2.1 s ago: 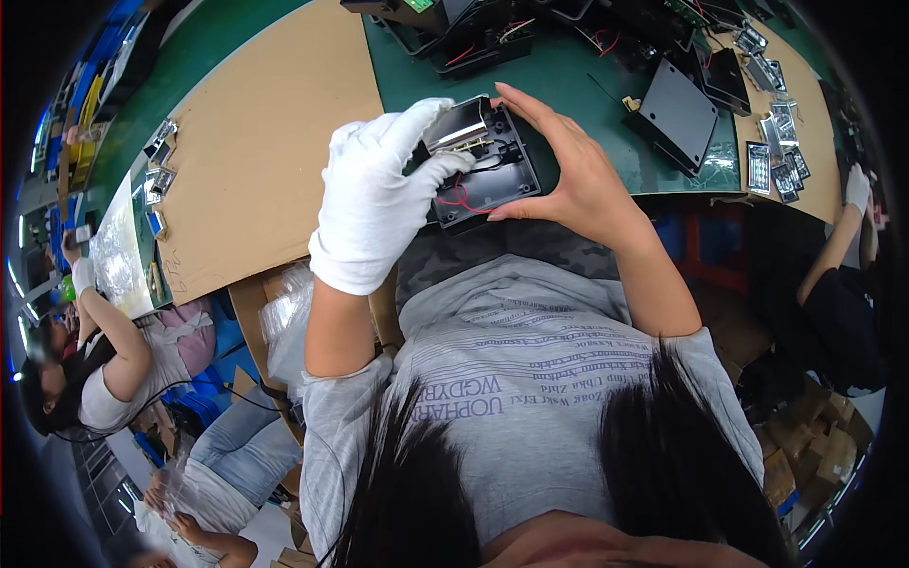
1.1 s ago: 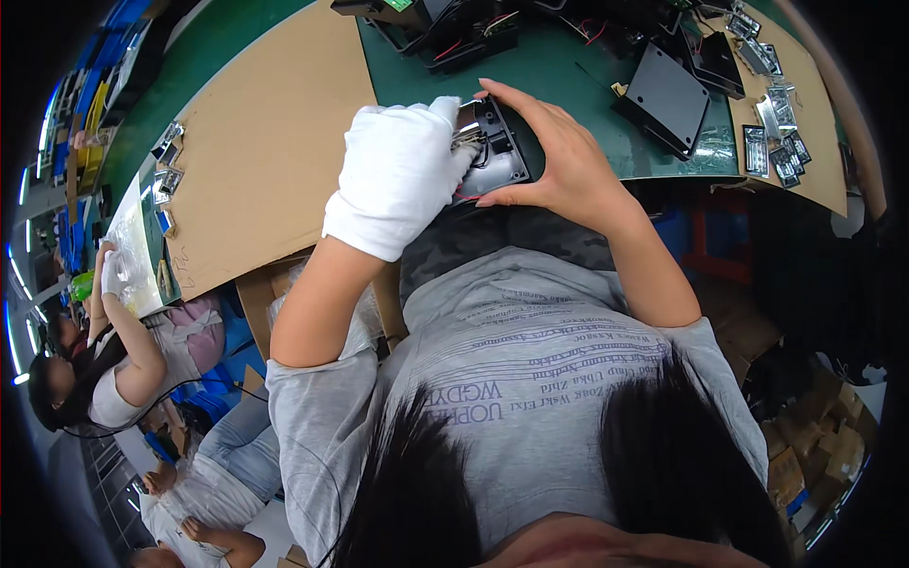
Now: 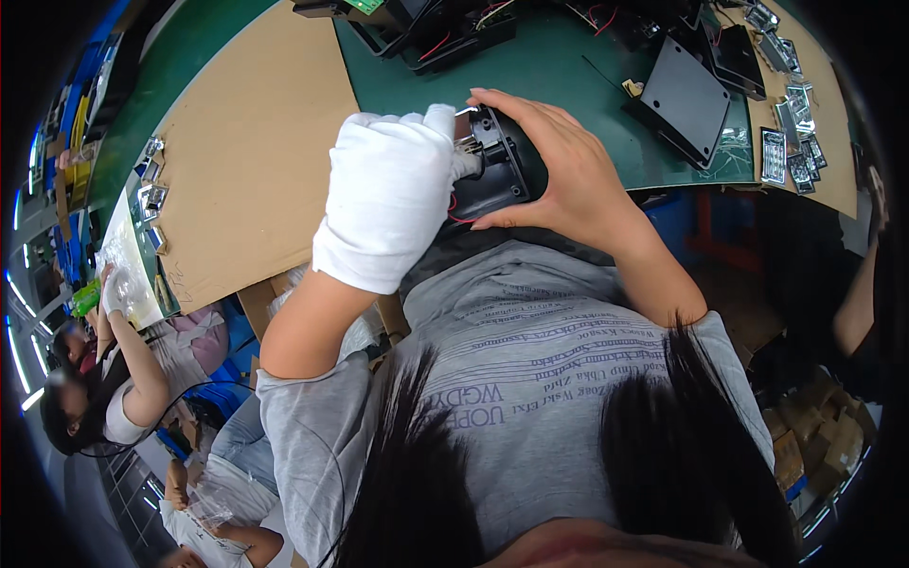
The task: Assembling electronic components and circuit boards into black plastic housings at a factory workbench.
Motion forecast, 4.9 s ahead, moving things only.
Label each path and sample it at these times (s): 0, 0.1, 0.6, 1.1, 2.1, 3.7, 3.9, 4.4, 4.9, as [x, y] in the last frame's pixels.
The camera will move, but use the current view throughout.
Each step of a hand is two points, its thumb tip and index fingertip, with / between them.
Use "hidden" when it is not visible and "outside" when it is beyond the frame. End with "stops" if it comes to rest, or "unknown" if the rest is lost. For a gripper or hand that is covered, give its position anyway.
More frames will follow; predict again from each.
black plastic housing: [494, 168] [491, 173] [433, 331] [422, 306] [139, 75] stops
silver reflector: [464, 128] [464, 125] [442, 165] [462, 214] hidden hidden hidden hidden hidden
black plastic housing: [384, 20] [384, 20] [384, 20] [384, 20] outside [421, 175] [425, 172] [445, 168] [449, 157]
green LED circuit board: [365, 4] [365, 4] [365, 4] [365, 4] outside [376, 136] [373, 144] [427, 139] [430, 132]
left hand: [454, 150]/[437, 126] [453, 154]/[434, 124] [467, 213]/[404, 133] [463, 248]/[409, 192] [323, 16]/outside [402, 152]/[393, 131] [383, 157]/[377, 131] [405, 158]/[410, 132] [418, 140]/[406, 132]
right hand: [475, 219]/[475, 97] [473, 217]/[473, 97] [486, 263]/[512, 122] [469, 259]/[456, 182] [524, 147]/[506, 131] [428, 199]/[422, 159] [467, 195]/[454, 152] [458, 147]/[454, 125] [466, 142]/[472, 130]

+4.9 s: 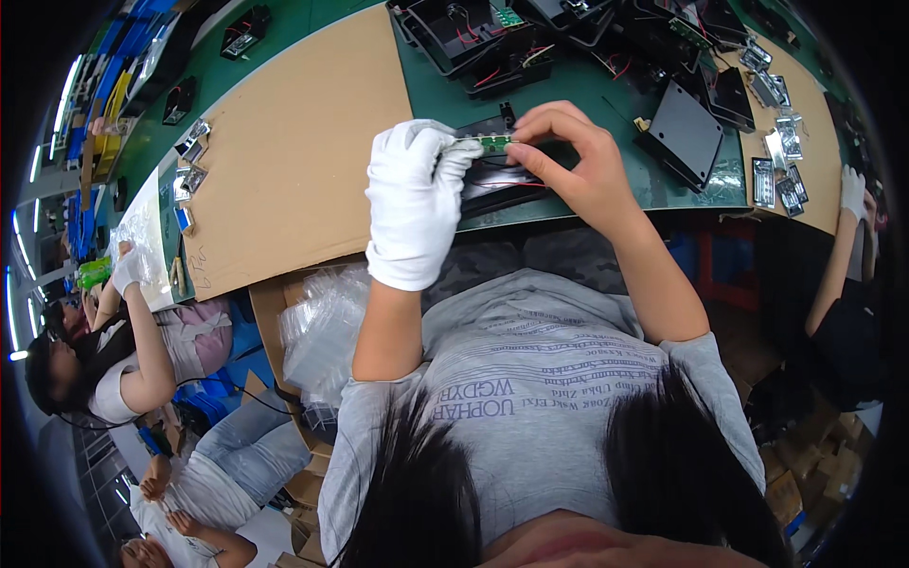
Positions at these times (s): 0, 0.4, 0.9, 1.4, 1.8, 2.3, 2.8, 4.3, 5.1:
silver reflector: [183, 217] [183, 217] [182, 211] [473, 105] [487, 116] [482, 127] [492, 112] [488, 118] [496, 125]
left hand: [468, 156]/[458, 147] [491, 167]/[474, 157] [182, 207]/[172, 217] [436, 117]/[439, 107] [453, 132]/[456, 118] [471, 165]/[466, 111] [482, 141]/[480, 92] [478, 151]/[481, 100] [470, 147]/[486, 106]
right hand: [510, 161]/[515, 152] [523, 153]/[526, 144] [526, 156]/[529, 137] [517, 158]/[518, 142] [517, 155]/[521, 141] [522, 157]/[535, 150] [520, 202]/[530, 101] stops

